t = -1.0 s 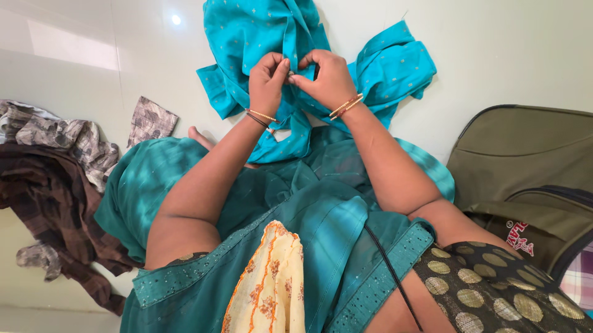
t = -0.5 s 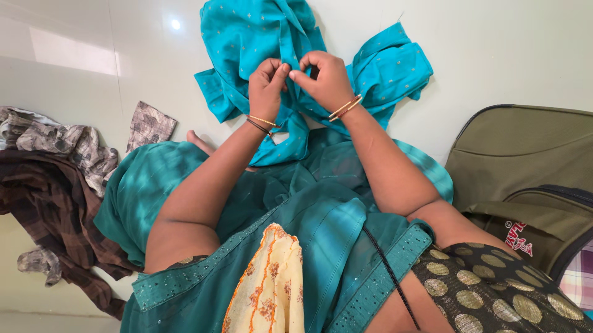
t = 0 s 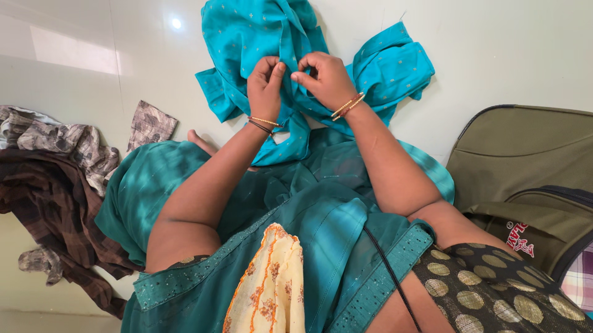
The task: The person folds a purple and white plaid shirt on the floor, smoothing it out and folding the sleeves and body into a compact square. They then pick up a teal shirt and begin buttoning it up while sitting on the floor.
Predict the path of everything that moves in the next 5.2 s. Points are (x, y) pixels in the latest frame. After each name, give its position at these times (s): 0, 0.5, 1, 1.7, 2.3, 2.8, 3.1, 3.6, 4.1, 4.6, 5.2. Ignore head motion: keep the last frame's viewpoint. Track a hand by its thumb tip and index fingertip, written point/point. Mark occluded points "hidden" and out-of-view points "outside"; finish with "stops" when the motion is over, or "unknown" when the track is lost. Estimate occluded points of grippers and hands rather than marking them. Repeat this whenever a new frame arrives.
left hand: (282, 64)/(284, 67) (299, 75)/(299, 75) (293, 74)/(295, 73) (295, 71)/(294, 73) (296, 74)/(293, 79) (292, 72)/(289, 79) (292, 74)/(291, 79) (292, 77)/(294, 82) (298, 69)/(298, 78) (291, 65)/(291, 77) (293, 64)/(286, 76)
right hand: (294, 76)/(303, 73) (301, 67)/(305, 63) (314, 55)/(314, 45) (305, 64)/(318, 39) (302, 73)/(309, 50) (302, 73)/(302, 58) (303, 72)/(302, 64) (301, 77)/(303, 56) (300, 73)/(307, 33) (298, 74)/(313, 41) (302, 61)/(299, 63)

